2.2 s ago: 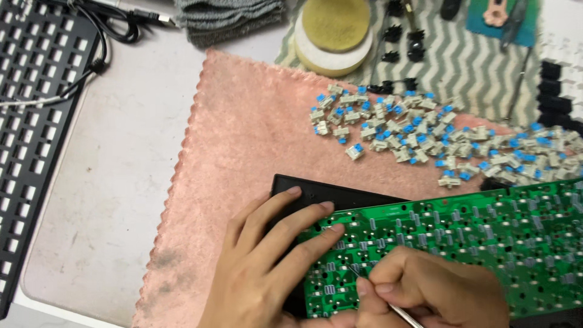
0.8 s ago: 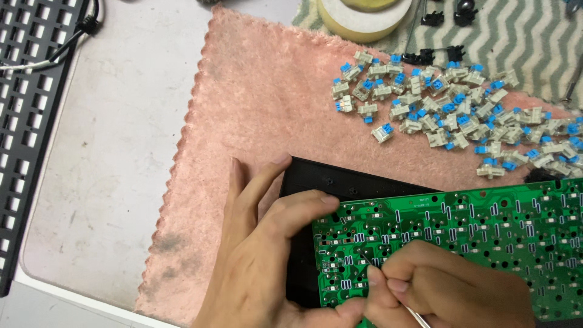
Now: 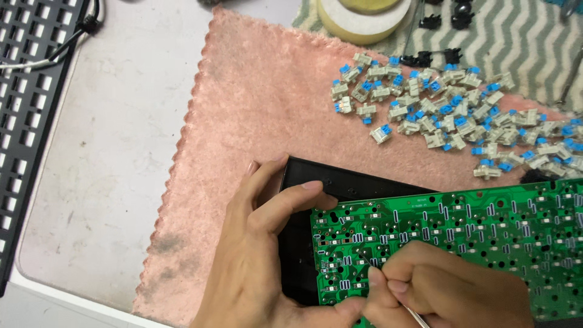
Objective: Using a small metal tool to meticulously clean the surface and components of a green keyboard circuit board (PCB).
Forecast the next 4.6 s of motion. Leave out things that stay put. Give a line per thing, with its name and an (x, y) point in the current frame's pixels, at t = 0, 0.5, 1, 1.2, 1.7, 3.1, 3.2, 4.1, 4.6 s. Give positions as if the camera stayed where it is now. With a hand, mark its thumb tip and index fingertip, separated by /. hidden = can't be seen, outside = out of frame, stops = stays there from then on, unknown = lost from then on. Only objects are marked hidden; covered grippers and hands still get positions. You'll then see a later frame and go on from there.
green keyboard circuit board: (483, 253) (491, 258) (504, 255) (507, 258) (502, 258) (541, 269) (535, 266) (470, 243) (468, 244)
thin metal tool: (405, 306) (410, 307) (414, 307) (417, 310) (417, 311) (424, 306) (424, 304) (393, 287) (391, 288)
left hand: (364, 302)/(310, 187) (366, 296)/(315, 190) (372, 301)/(320, 190) (373, 301)/(325, 189) (369, 301)/(331, 195) (355, 305)/(331, 220) (355, 303)/(334, 219) (351, 288)/(334, 212) (350, 291)/(333, 215)
right hand: (373, 261)/(417, 317) (369, 260)/(417, 314) (374, 257)/(430, 318) (375, 260)/(438, 318) (375, 261)/(440, 315) (366, 259)/(442, 317) (367, 257)/(445, 316) (364, 250)/(410, 293) (355, 247)/(412, 300)

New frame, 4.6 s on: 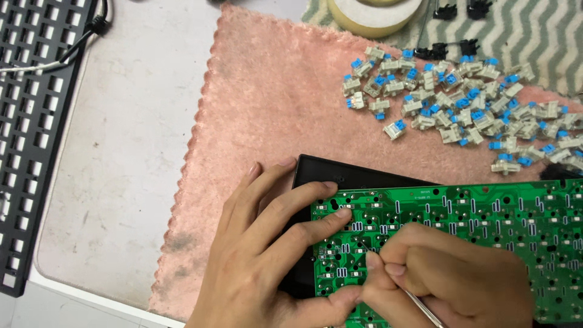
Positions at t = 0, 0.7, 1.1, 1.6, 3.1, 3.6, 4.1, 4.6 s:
green keyboard circuit board: (487, 248) (493, 253) (497, 253) (498, 254) (491, 258) (500, 257) stops
thin metal tool: (406, 292) (413, 298) (413, 297) (413, 298) (409, 297) (408, 299) (411, 300) (414, 301)
right hand: (368, 249)/(428, 303) (368, 254)/(442, 305) (369, 251)/(438, 305) (368, 253)/(445, 307) (367, 257)/(437, 308) (365, 253)/(432, 309) (368, 251)/(435, 310) (369, 257)/(445, 312)

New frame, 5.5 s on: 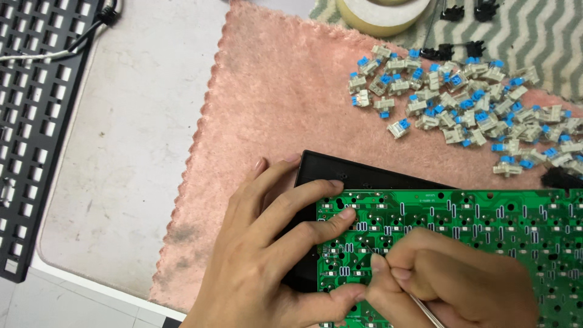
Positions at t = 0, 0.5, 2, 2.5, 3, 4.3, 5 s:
green keyboard circuit board: (492, 255) (523, 263) (534, 276) (427, 221) (443, 228) outside (574, 282)
thin metal tool: (410, 293) (420, 303) (453, 319) outside outside outside (460, 314)
left hand: (369, 291)/(349, 221) (369, 296)/(354, 219) (349, 287)/(350, 210) (299, 201)/(279, 166) (318, 204)/(323, 183) (412, 309)/(422, 240) (391, 255)/(410, 224)
right hand: (373, 251)/(424, 308) (374, 254)/(436, 310) (388, 269)/(432, 311) (522, 297)/outside (578, 305)/outside (442, 289)/outside (427, 268)/(479, 326)

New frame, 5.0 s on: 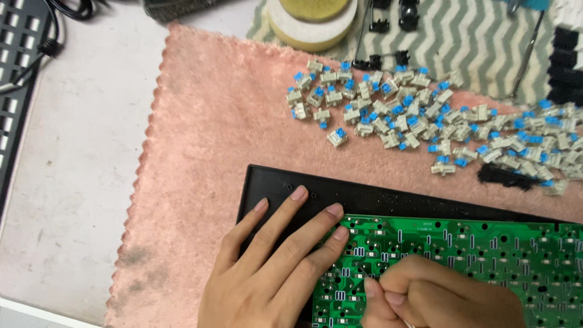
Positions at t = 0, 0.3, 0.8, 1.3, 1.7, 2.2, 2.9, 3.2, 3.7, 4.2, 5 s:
green keyboard circuit board: (483, 282) (481, 284) (477, 287) (483, 294) (482, 294) (482, 298) outside outside outside outside outside
thin metal tool: (401, 319) (412, 324) (408, 322) (412, 327) (408, 325) (411, 327) outside outside outside outside outside
black plastic keyboard case: (383, 203) (383, 203) (383, 203) (383, 203) (383, 203) (383, 203) (383, 203) (383, 203) (383, 203) (383, 203) (433, 282)
left hand: (319, 269)/(346, 234) (315, 268)/(348, 233) (315, 269)/(347, 234) (314, 275)/(347, 236) (313, 273)/(346, 235) (314, 277)/(347, 238) (325, 300)/(353, 241) outside/(428, 280) outside outside outside/(513, 312)
right hand: (374, 275)/outside (375, 276)/outside (370, 279)/outside (372, 280)/outside (372, 278)/outside (375, 282)/outside (388, 288)/outside outside outside outside outside

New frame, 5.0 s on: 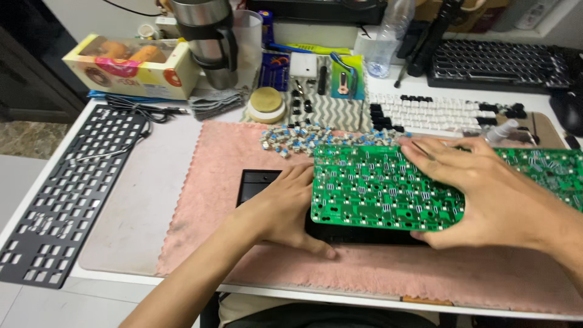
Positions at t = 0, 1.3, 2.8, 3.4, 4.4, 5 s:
green keyboard circuit board: (451, 190) (441, 193) (466, 201) (462, 152) (365, 214) (355, 212)
thin metal tool: (421, 149) (405, 152) (434, 160) (451, 116) hidden hidden
black plastic keyboard case: (355, 233) (322, 237) (295, 240) (348, 225) (289, 186) (294, 186)
left hand: (331, 262)/(344, 181) (310, 270)/(308, 300) (325, 186)/(321, 192) (332, 177)/(328, 179) (270, 236)/(265, 167) (254, 262)/(249, 176)
right hand: (421, 242)/(403, 144) (402, 244)/(384, 146) (441, 257)/(412, 153) (443, 209)/(427, 113) (355, 272)/(327, 186) (378, 247)/(351, 161)

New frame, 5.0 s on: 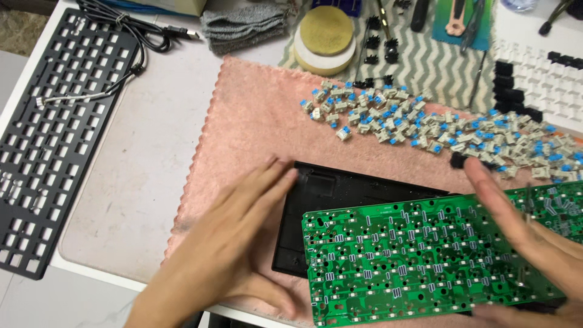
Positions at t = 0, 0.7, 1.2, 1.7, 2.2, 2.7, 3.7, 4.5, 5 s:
green keyboard circuit board: (451, 255) (475, 258) (465, 245) (486, 255) (463, 255) (451, 248) (448, 246) (441, 246) (446, 244)
thin metal tool: hidden outside outside outside (456, 241) (433, 244) (403, 255) (392, 272) (392, 266)
black plastic keyboard case: (360, 194) (375, 196) (378, 194) (397, 189) (370, 189) stops
left hand: (290, 321)/(294, 176) (285, 269)/(293, 154) (301, 208)/(332, 167) (347, 311)/(348, 187) (362, 279)/(348, 218) (357, 263)/(346, 205) (353, 259)/(345, 206) stops
right hand: (477, 317)/(474, 179) (531, 261)/(535, 196) outside (581, 289)/outside (436, 249)/(405, 218) (388, 238)/(407, 242) (374, 251)/(395, 257) (367, 247)/(404, 279) (361, 239)/(405, 274)

